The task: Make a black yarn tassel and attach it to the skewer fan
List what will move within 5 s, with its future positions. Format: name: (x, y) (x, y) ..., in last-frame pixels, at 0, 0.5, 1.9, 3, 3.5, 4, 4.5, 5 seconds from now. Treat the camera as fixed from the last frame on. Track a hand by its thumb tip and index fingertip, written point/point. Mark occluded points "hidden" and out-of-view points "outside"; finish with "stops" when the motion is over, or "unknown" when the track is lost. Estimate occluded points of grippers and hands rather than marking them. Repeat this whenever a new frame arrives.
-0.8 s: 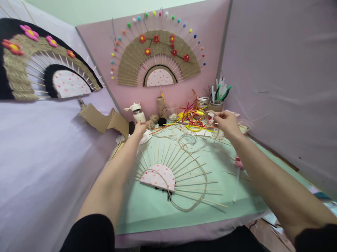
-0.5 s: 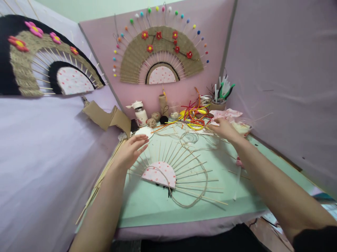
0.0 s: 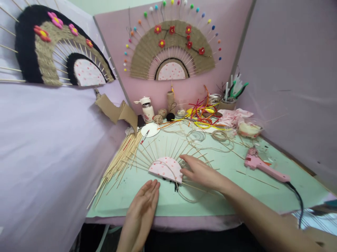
skewer fan with pink dotted semicircle base: (167, 166) (168, 168) (97, 125) (152, 130) (148, 129) (145, 128) (159, 129) (166, 132)
pink hot glue gun: (261, 165) (261, 165) (261, 165) (261, 165) (264, 159) (298, 133) (197, 165) (180, 169)
long strand of jute twine: (196, 149) (196, 149) (194, 149) (192, 140) stops
left hand: (151, 191)/(151, 181) (160, 180)/(158, 174) (88, 125)/(88, 122) (156, 135)/(156, 135) (155, 133)/(153, 129) (154, 132)/(150, 129) (159, 135)/(160, 127) (163, 139)/(167, 135)
right hand: (182, 170)/(179, 159) (185, 173)/(179, 164) (195, 147)/(192, 146) (252, 158)/(251, 151) (260, 164)/(262, 164) (276, 140)/(260, 137) (201, 165)/(191, 158) (188, 170)/(181, 164)

